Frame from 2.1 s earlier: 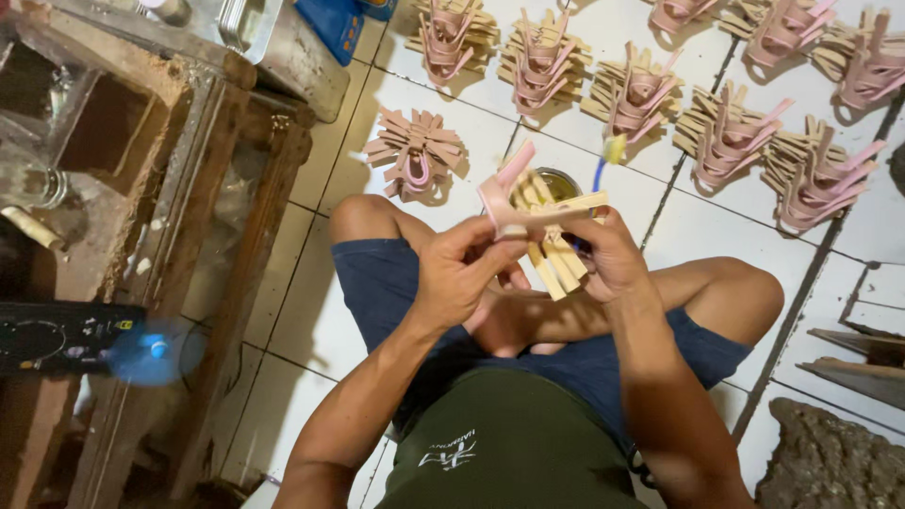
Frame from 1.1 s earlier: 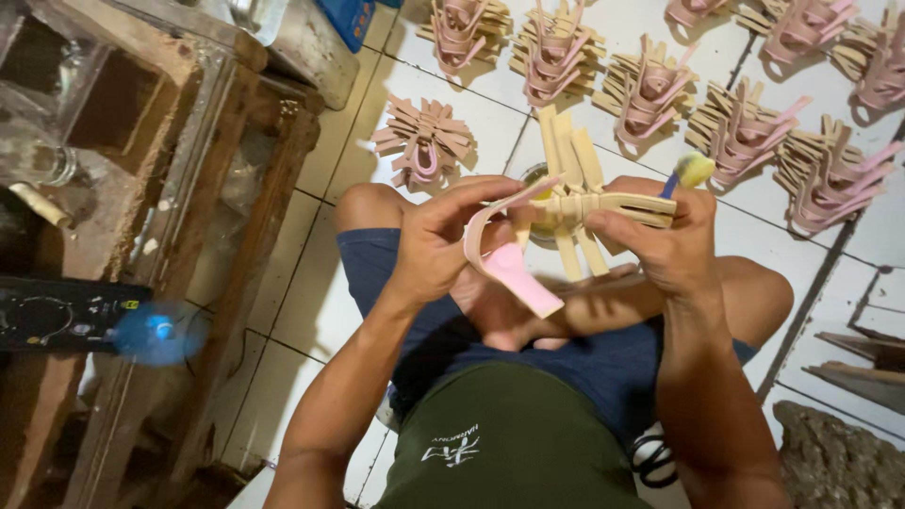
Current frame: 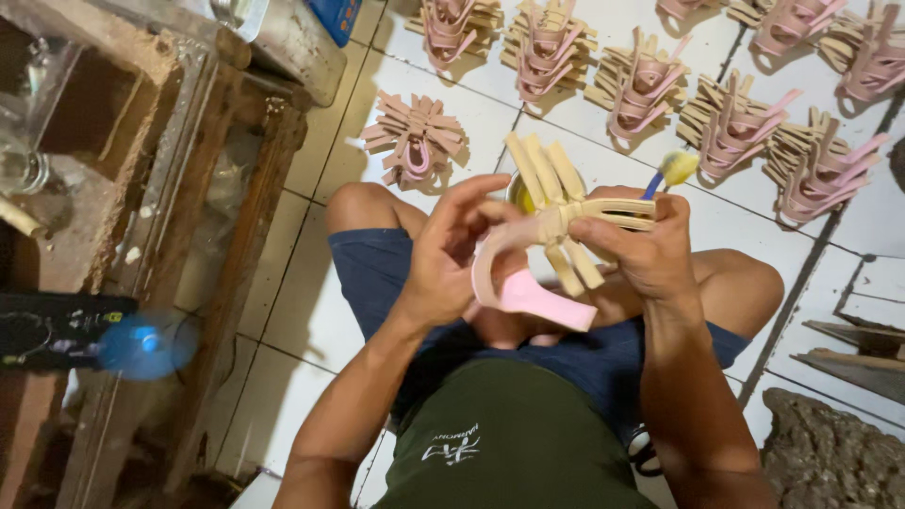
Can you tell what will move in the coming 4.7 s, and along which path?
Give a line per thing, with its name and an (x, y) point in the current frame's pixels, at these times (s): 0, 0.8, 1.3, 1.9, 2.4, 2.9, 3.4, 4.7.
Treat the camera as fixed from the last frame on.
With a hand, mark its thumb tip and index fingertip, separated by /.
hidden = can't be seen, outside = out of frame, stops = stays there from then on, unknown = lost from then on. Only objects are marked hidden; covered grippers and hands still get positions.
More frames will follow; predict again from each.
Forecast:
blue toothbrush glue applicator: (658, 182) (663, 186) (641, 179) (642, 182) (636, 181) (626, 206) (623, 196) (617, 196)
pink and beige sandal upper: (549, 230) (542, 254) (537, 245) (533, 249) (534, 246) (545, 247) (540, 241) (536, 238)
left hand: (520, 264)/(503, 195) (538, 260)/(550, 242) (529, 255)/(539, 244) (527, 252)/(537, 246) (529, 251)/(535, 247) (526, 250)/(541, 243) (535, 254)/(518, 240) (510, 230)/(520, 225)
right hand: (578, 224)/(580, 208) (599, 214)/(602, 188) (587, 195)/(586, 175) (575, 226)/(592, 175) (571, 221)/(585, 192) (572, 229)/(570, 221) (566, 220)/(566, 212) (559, 221)/(559, 213)

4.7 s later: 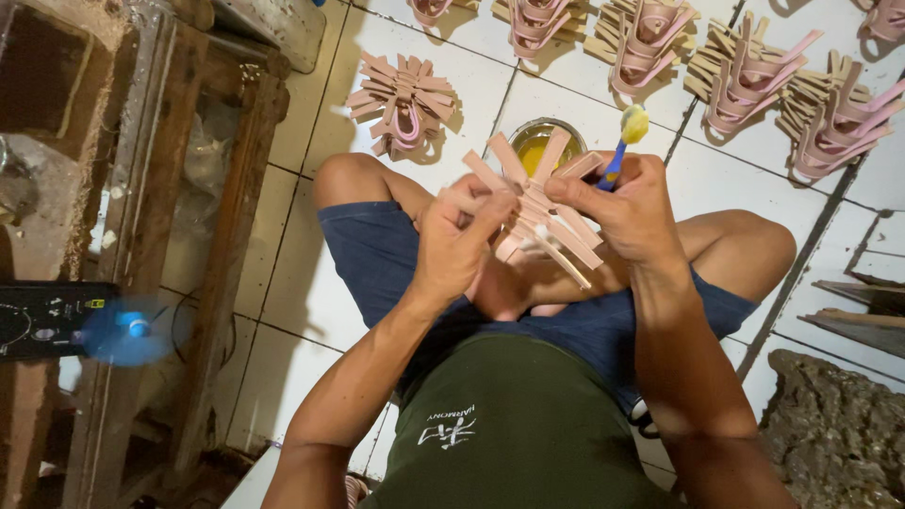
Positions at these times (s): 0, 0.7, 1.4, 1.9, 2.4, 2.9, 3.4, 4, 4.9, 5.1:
blue toothbrush glue applicator: (619, 156) (651, 130) (586, 153) (566, 159) (627, 171) (607, 164) (648, 134) (629, 164) (625, 168) (601, 163)
pink and beige sandal upper: (532, 205) (509, 191) (486, 182) (456, 191) (530, 243) (516, 247) (535, 232) (533, 242) (518, 257) (520, 263)
left hand: (503, 197)/(514, 191) (467, 194)/(475, 167) (449, 182)/(437, 157) (418, 174)/(411, 158) (516, 182)/(531, 161) (507, 185)/(525, 164) (525, 232)/(530, 204) (523, 272)/(554, 221) (500, 297)/(541, 231) (508, 289)/(550, 240)
right hand: (556, 185)/(556, 177) (637, 147)/(587, 135) (583, 127)/(567, 157) (577, 171)/(575, 162) (650, 207)/(646, 178) (619, 195)/(615, 164) (626, 181)/(600, 173) (588, 205)/(594, 185) (648, 188)/(642, 161) (637, 194)/(629, 169)

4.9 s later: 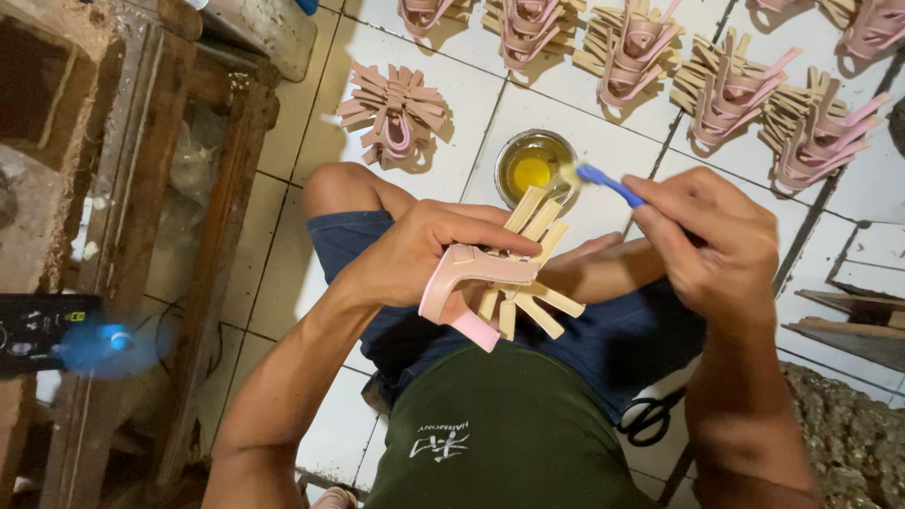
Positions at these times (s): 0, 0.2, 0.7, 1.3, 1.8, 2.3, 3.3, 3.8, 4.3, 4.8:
blue toothbrush glue applicator: (611, 185) (588, 179) (611, 203) (594, 211) (632, 220) (599, 188) (593, 201) (635, 177) (623, 171) (584, 208)
pink and beige sandal upper: (506, 273) (508, 279) (502, 265) (504, 253) (518, 248) (521, 282) (501, 257) (482, 242) (479, 238) (469, 221)
left hand: (489, 312)/(529, 247) (497, 304)/(537, 255) (493, 316)/(532, 236) (487, 267)/(525, 224) (525, 285)/(537, 224) (526, 281)/(540, 244) (506, 252)/(528, 210) (482, 222)/(503, 182) (477, 223)/(490, 176) (462, 206)/(472, 157)
right hand: (634, 205)/(628, 178) (623, 210)/(615, 186) (633, 216)/(630, 190) (628, 230)/(623, 202) (611, 231)/(602, 214) (573, 229)/(570, 212) (626, 223)/(625, 202) (651, 200)/(647, 182) (639, 203)/(639, 181) (604, 235)/(602, 210)

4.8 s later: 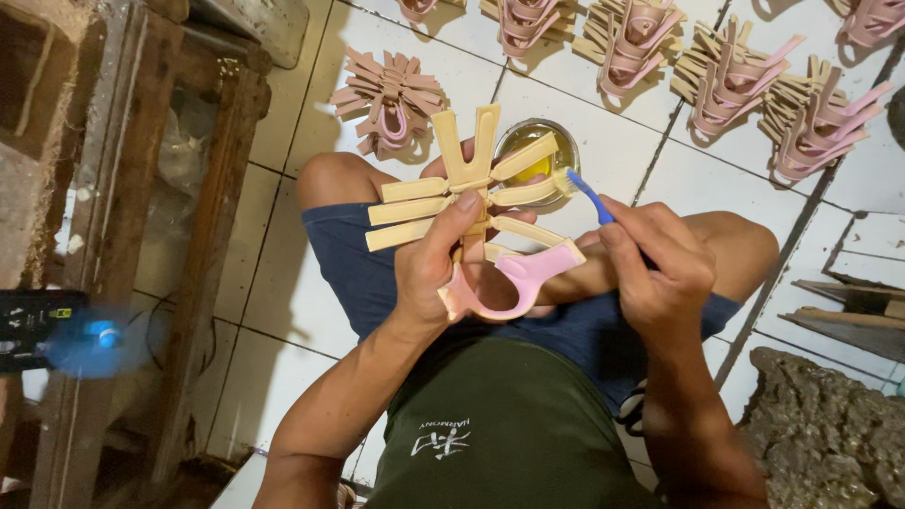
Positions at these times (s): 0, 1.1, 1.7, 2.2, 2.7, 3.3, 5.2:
blue toothbrush glue applicator: (591, 198) (571, 183) (547, 163) (614, 186) (591, 180) (625, 242) outside
pink and beige sandal upper: (474, 212) (466, 200) (397, 212) (448, 168) (443, 172) (469, 158) outside
left hand: (467, 196)/(476, 145) (477, 194)/(494, 155) (445, 220)/(421, 164) (521, 182)/(479, 92) (525, 180)/(474, 84) (558, 148)/(571, 153) (584, 196)/(577, 176)
right hand: (611, 225)/(610, 199) (597, 214)/(593, 188) (541, 161)/(549, 160) (637, 213)/(633, 188) (616, 206)/(614, 180) (611, 234)/(621, 209) outside

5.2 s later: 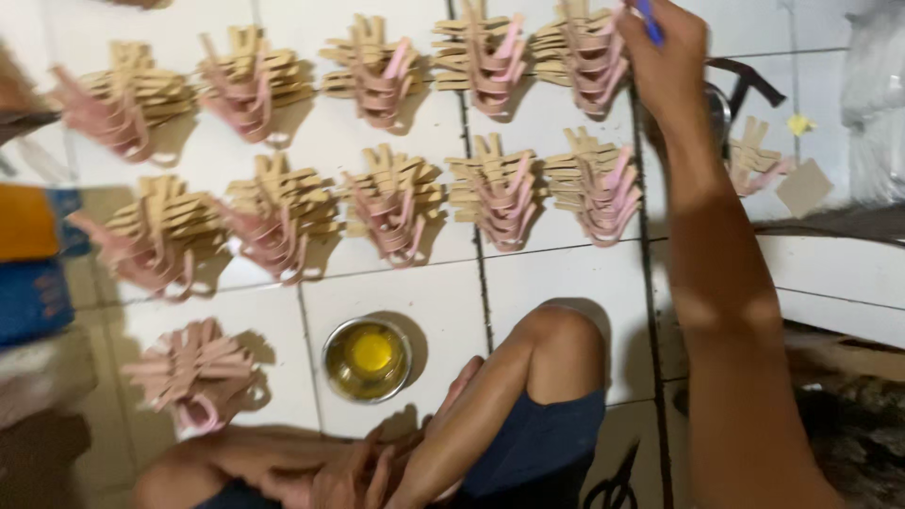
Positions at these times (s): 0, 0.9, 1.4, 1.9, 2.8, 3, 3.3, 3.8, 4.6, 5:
blue toothbrush glue applicator: (648, 20) (308, 496) outside outside outside outside outside (389, 479) outside outside
pink and beige sandal upper: (195, 372) (178, 391) (267, 432) (280, 437) (320, 443) (337, 447) (349, 441) (380, 417) (365, 443) (362, 445)
left hand: (396, 427)/(386, 398) outside outside outside outside outside outside outside outside outside
right hand: (617, 9)/outside outside/(282, 502) outside outside outside outside outside outside/(346, 499) outside outside

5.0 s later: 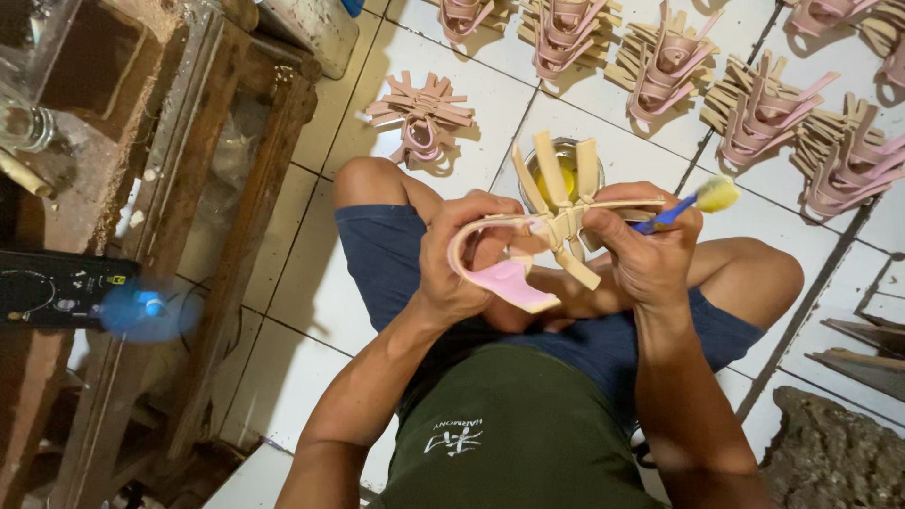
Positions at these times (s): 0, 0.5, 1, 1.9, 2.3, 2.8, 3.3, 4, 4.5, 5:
blue toothbrush glue applicator: (679, 209) (600, 170) (581, 182) (612, 201) (668, 161) (655, 188) (702, 167) (700, 184) (747, 180) (661, 182)
pink and beige sandal upper: (540, 229) (479, 205) (445, 211) (537, 267) (542, 266) (554, 244) (564, 230) (598, 226) (570, 239) (573, 254)
left hand: (518, 241)/(499, 207) (458, 215)/(451, 190) (422, 203)/(421, 188) (529, 212)/(549, 186) (533, 222)/(551, 190) (545, 253)/(548, 218) (538, 261)/(526, 251) (533, 245)/(524, 174) (548, 250)/(553, 243) (549, 263)/(558, 250)
right hand: (590, 213)/(601, 200) (586, 182)/(577, 170) (591, 189)/(591, 180) (644, 222)/(643, 195) (680, 201)/(676, 176) (611, 226)/(616, 212) (658, 202)/(644, 193) (651, 220)/(644, 221) (644, 215)/(672, 186) (600, 211)/(619, 205)

